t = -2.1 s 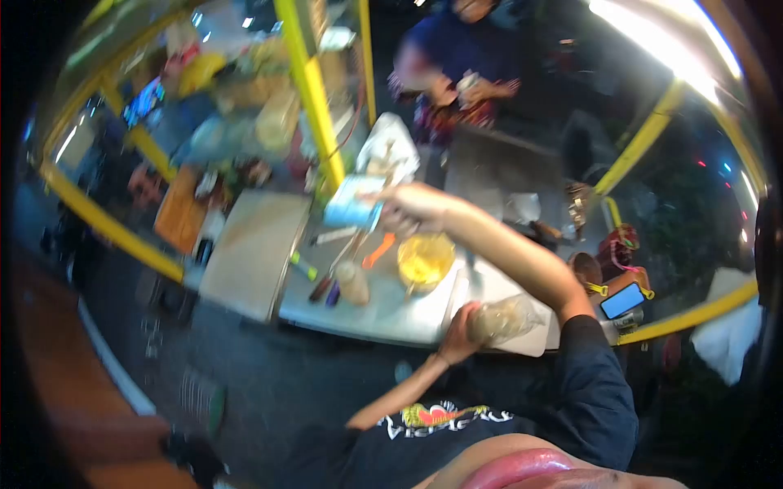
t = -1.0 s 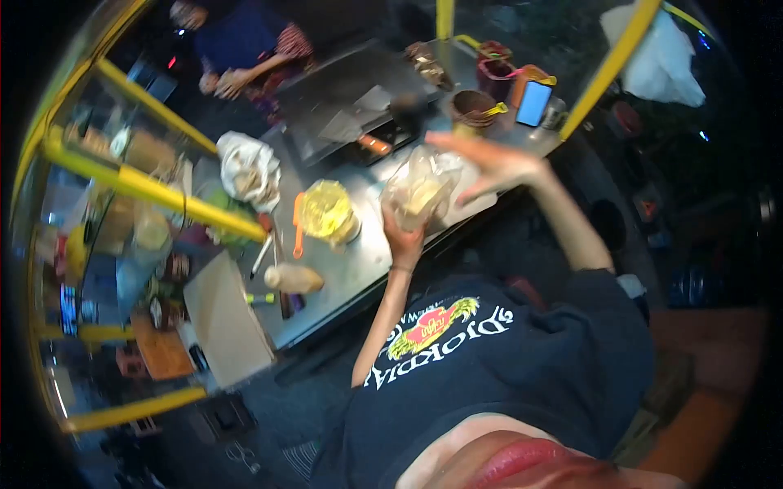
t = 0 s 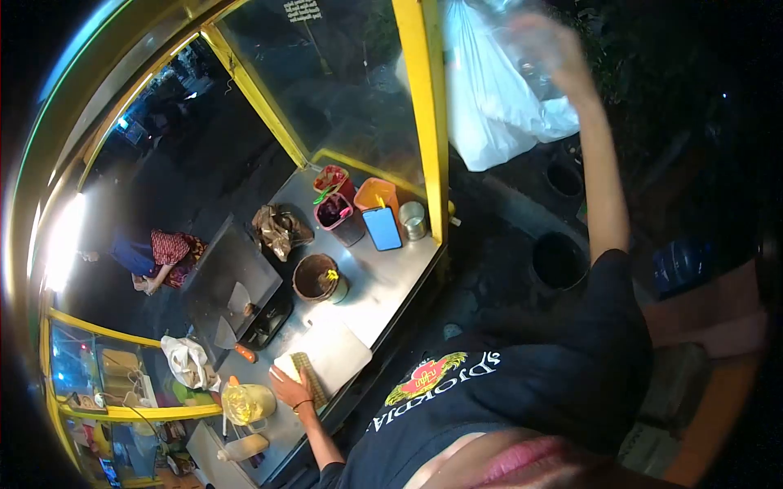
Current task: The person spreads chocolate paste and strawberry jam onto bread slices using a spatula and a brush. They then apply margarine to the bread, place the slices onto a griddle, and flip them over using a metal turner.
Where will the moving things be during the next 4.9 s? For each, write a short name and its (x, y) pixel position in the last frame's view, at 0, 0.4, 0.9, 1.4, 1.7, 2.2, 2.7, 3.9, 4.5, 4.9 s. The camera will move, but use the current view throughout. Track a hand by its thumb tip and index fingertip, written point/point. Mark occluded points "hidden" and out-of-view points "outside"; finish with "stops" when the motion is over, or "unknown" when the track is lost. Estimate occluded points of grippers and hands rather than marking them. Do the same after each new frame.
clear plastic bread wrapper: (520, 49) (476, 40) (483, 48) hidden hidden hidden hidden hidden hidden hidden
large white plastic bag: (492, 104) (492, 104) (492, 104) (464, 51) (480, 59) (483, 87) (496, 111) stops
left hand: (301, 367)/(271, 362) (301, 369)/(270, 362) (474, 99)/(444, 94) (498, 78)/(483, 92) (535, 76)/(516, 95) (552, 334)/(547, 308) (383, 325)/(387, 314) (258, 321)/(282, 320) (260, 325)/(270, 323) (272, 313)/(280, 307)
right hand: (529, 36)/(515, 22) (495, 24)/outside (472, 31)/(471, 20) (466, 57)/(454, 35) (453, 44)/(447, 38) (482, 20)/(469, 10) (346, 257)/(340, 257) (316, 262)/(318, 253) (314, 257)/(319, 251) (311, 256)/(315, 248)

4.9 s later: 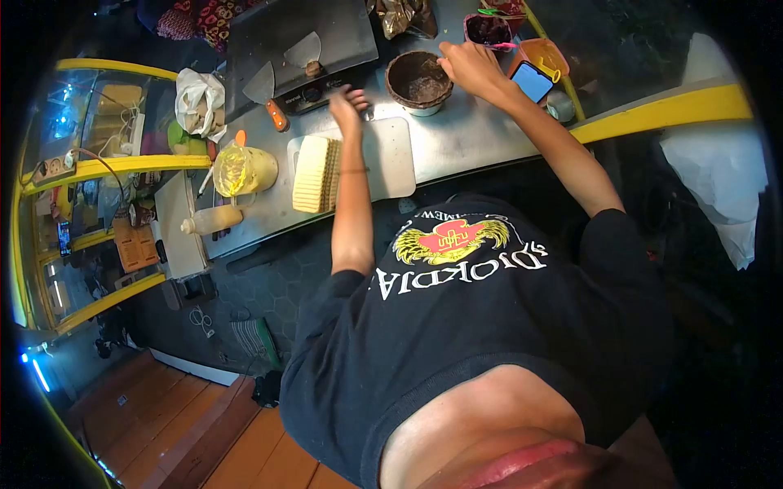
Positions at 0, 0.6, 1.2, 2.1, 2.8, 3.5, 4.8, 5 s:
tub of chocolate paste: (420, 82) (439, 83) (448, 93) (430, 88) stops
yellow-handled spatula: (438, 81) (458, 87) (463, 105) (453, 97) (449, 94) (444, 96) (315, 173) (313, 173)
left hand: (336, 85)/(348, 83) (459, 110)/(420, 66) (448, 111)/(411, 80) (455, 110)/(404, 84) (397, 132)/(342, 113) (320, 177)/(290, 161) (279, 185)/(286, 171) (281, 185)/(289, 170)
right hand: (442, 58)/(451, 54) (467, 80)/(479, 83) (469, 97)/(474, 115) (482, 99)/(479, 113) (486, 103)/(480, 121) (483, 110)/(475, 126) (328, 175)/(335, 182) (328, 175)/(334, 182)

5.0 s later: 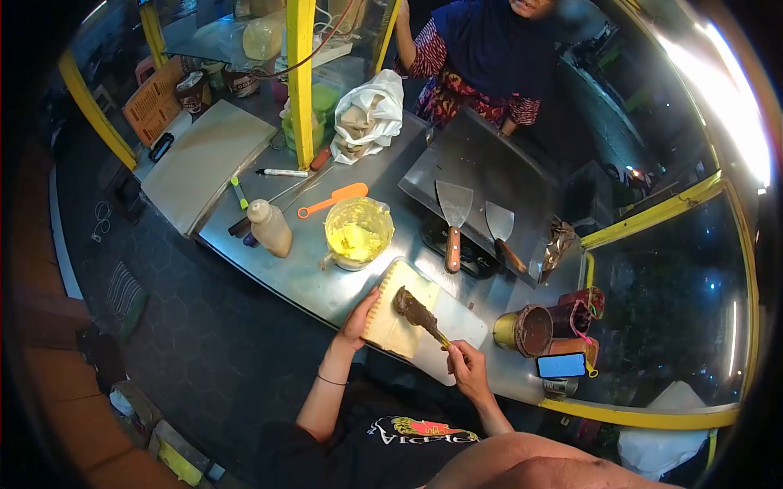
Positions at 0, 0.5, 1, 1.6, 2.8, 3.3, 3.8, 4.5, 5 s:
ridged bread loaf: (399, 311) (408, 312) (417, 314) (416, 313) (400, 313) stops
yellow-handled spatula: (427, 323) (429, 324) (433, 331) (428, 338) (445, 315) (429, 321) (418, 332) (433, 317) (418, 334)
left hand: (377, 292)/(390, 284) (392, 295)/(395, 278) (409, 301)/(405, 278) (416, 305)/(410, 277) (385, 292)/(395, 278) stops
right hand: (451, 344)/(445, 350) (448, 346)/(441, 352) (447, 354)/(437, 359) (436, 355)/(426, 360) (465, 338)/(463, 338) (456, 342)/(452, 332) (449, 346)/(442, 340) (462, 333)/(458, 331) (445, 352)/(441, 344)

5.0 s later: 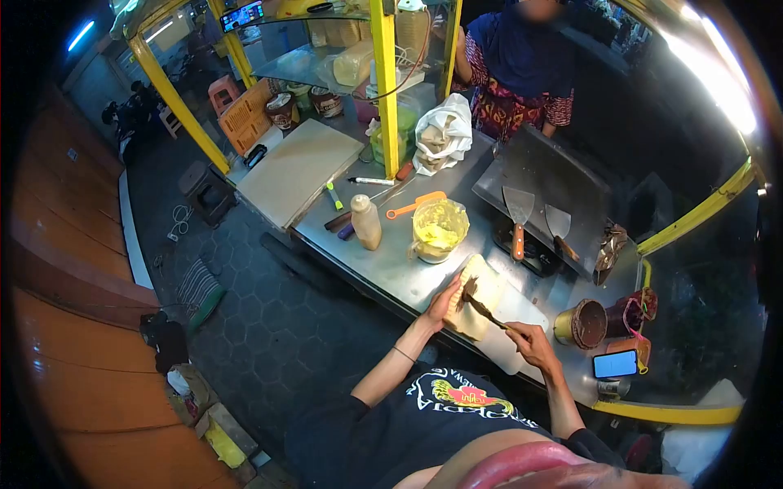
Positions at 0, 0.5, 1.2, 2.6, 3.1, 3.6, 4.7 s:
yellow-handled spatula: (486, 313) (490, 315) (476, 337) (554, 308) (529, 309) (538, 286) (494, 267)
right hand: (509, 330)/(505, 324) (516, 330)/(511, 328) (499, 358)/(498, 351) (574, 335)/(565, 347) (553, 332)/(546, 347) (557, 314)/(548, 322) (524, 289)/(510, 298)

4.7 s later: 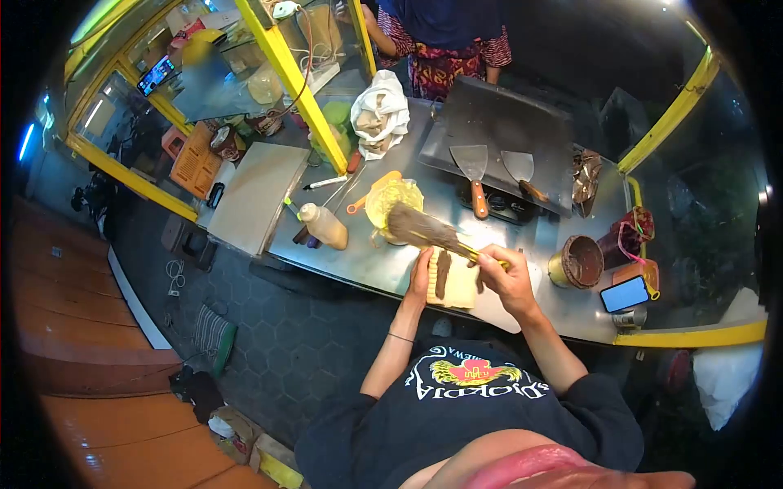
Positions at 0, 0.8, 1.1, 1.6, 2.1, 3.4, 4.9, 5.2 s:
yellow-handled spatula: (443, 238) (478, 264) (486, 257) (463, 276) (476, 252) (472, 273) (455, 305) (452, 310)
left hand: (427, 245)/(443, 243) (455, 246)/(456, 226) (426, 242)/(437, 233) (429, 248)/(439, 233) (422, 254)/(441, 247) (439, 258)/(446, 239) (423, 261)/(440, 254) (424, 259)/(442, 254)
right hand: (482, 252)/(471, 264) (486, 269)/(484, 272) (504, 274)/(502, 274) (491, 281)/(485, 276) (503, 263)/(500, 259) (507, 283)/(502, 277) (487, 317)/(481, 308) (474, 326)/(470, 318)

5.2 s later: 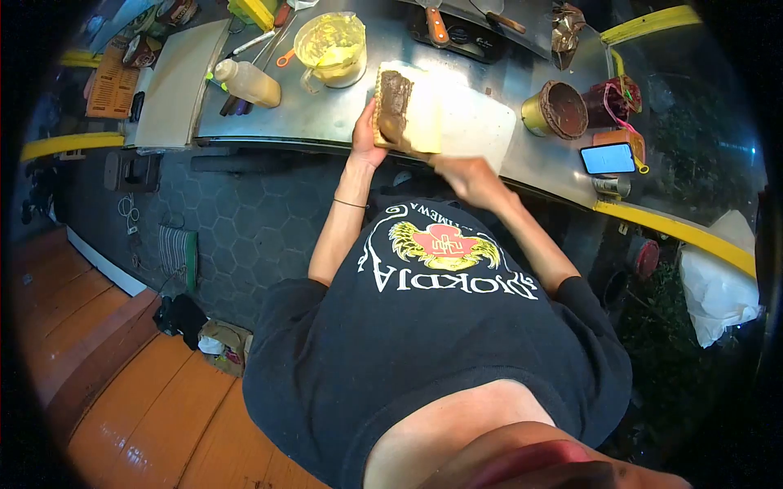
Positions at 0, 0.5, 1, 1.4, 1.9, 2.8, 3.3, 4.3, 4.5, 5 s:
ridged bread loaf: (407, 109) (407, 108) (407, 109) (406, 108) (412, 108) (418, 115) (419, 120) (408, 116) (411, 114) (424, 113)
yellow-handled spatula: (412, 150) (423, 105) (424, 126) (416, 137) (437, 90) (440, 84) (444, 94) (469, 122) (585, 130) (571, 121)
left hand: (372, 97)/(394, 90) (372, 98)/(392, 89) (373, 96)/(394, 90) (374, 95)/(394, 88) (390, 81)/(393, 62) (400, 81)/(393, 58) (404, 91)/(409, 68) (373, 92)/(395, 84) (378, 89)/(400, 82) (409, 82)/(406, 63)
right hand: (442, 169)/(435, 160) (459, 117)/(452, 110) (468, 137)/(462, 127) (457, 145)/(450, 137) (453, 105)/(443, 109) (464, 103)/(454, 107) (461, 101)/(453, 109) (497, 140)/(498, 137) (597, 148)/(598, 157) (579, 120)/(582, 123)

